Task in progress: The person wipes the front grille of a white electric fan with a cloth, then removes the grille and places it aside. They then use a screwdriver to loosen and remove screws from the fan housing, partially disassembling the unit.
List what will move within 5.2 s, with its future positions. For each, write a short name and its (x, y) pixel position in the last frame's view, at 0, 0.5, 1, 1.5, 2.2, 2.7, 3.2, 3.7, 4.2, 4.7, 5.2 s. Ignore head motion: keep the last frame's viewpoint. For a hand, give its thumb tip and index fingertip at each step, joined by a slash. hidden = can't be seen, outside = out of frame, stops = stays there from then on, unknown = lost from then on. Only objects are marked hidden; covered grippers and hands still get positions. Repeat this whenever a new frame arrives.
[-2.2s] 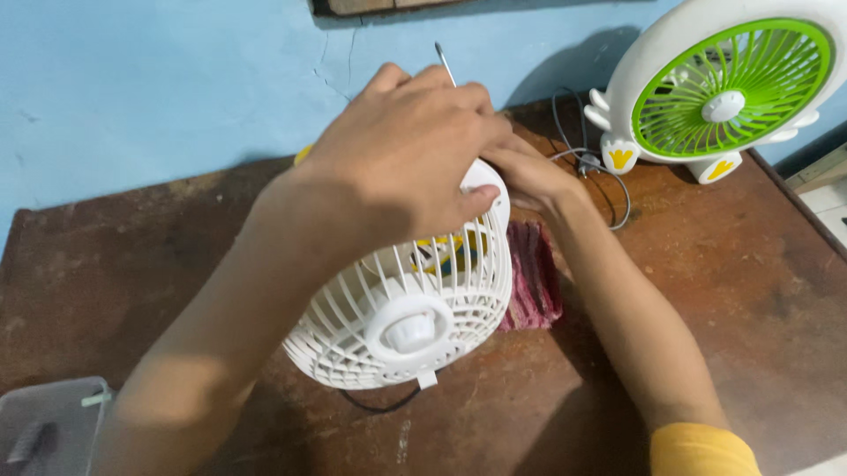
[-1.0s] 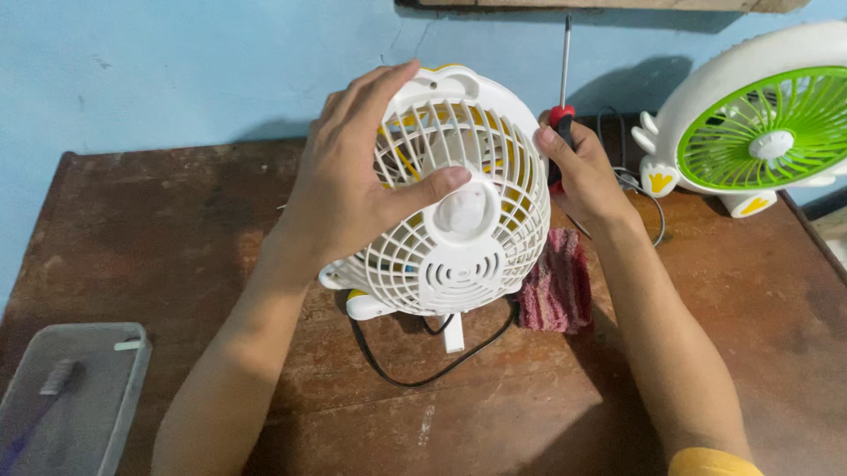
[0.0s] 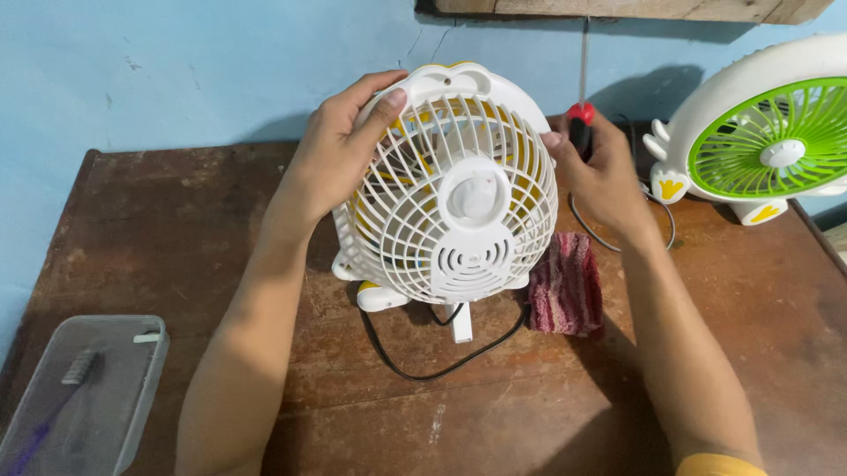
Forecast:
white and yellow electric fan: (447, 189) (446, 192) (442, 191) (426, 204) (440, 204) (441, 205) (443, 204) (439, 201) (447, 202) stops
red and black screwdriver: (581, 116) (564, 132) (496, 120) (461, 121) (470, 119) (482, 119) (487, 119) (496, 91) (512, 92) (513, 99) (506, 114)
left hand: (399, 97)/(406, 79) (398, 102)/(416, 76) (397, 101)/(411, 71) (399, 106)/(410, 79) (404, 121)/(400, 94) (404, 127)/(403, 88) (406, 118)/(406, 85) (397, 119)/(395, 88) (397, 120)/(398, 91) (393, 119)/(394, 91) (390, 116)/(388, 90)
right hand: (553, 136)/(557, 140) (566, 157)/(582, 117) (511, 152)/(520, 126) (497, 182)/(477, 151) (497, 140)/(505, 104) (497, 149)/(495, 110) (518, 170)/(497, 115) (547, 47)/(544, 73) (571, 45)/(568, 70) (593, 66)/(578, 69) (552, 124)/(572, 117)

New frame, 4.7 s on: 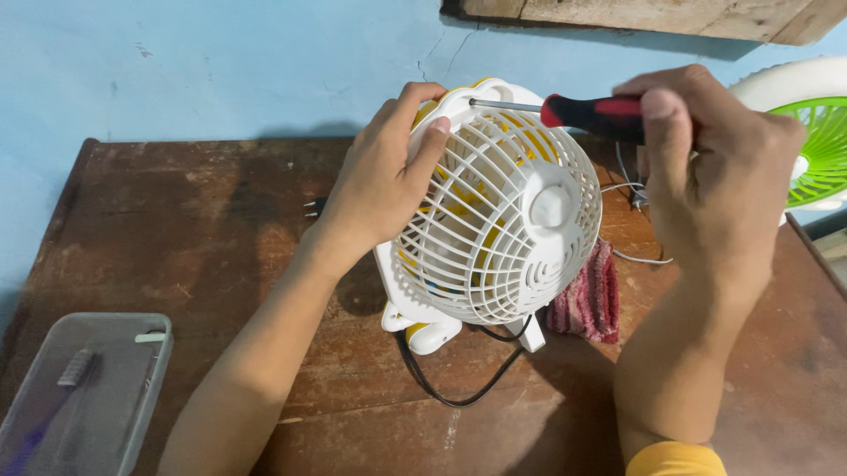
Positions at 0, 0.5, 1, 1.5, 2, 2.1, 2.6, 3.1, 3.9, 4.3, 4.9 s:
red and black screwdriver: (566, 112) (554, 126) (550, 118) (549, 119) (548, 125) stops
right hand: (656, 87)/(633, 88) (605, 139)/(618, 134) (592, 145)/(599, 98) (586, 151)/(584, 100) (572, 153)/(573, 111) (576, 132)/(584, 100) (574, 134)/(608, 100) (566, 137)/(618, 77) (575, 145)/(633, 76) (575, 144)/(625, 79) (581, 130)/(622, 77)

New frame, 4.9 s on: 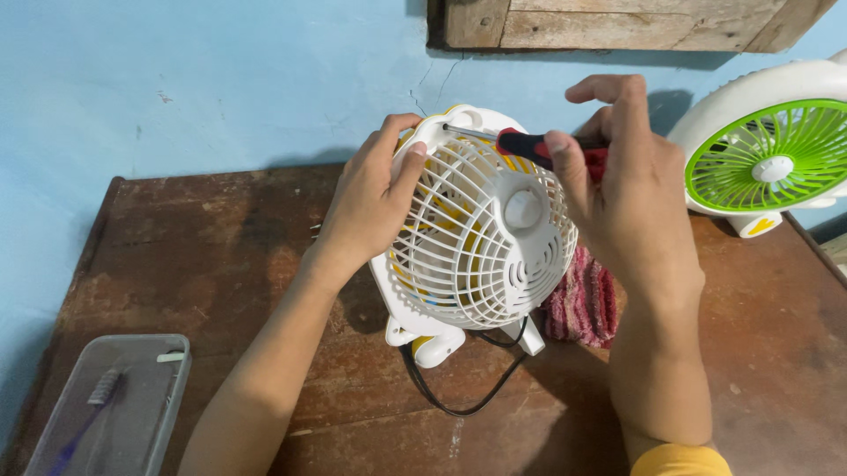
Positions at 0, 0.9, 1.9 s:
red and black screwdriver: (519, 144) (515, 143) (536, 164)
right hand: (550, 146)/(582, 97) (530, 148)/(572, 99) (542, 228)/(523, 124)

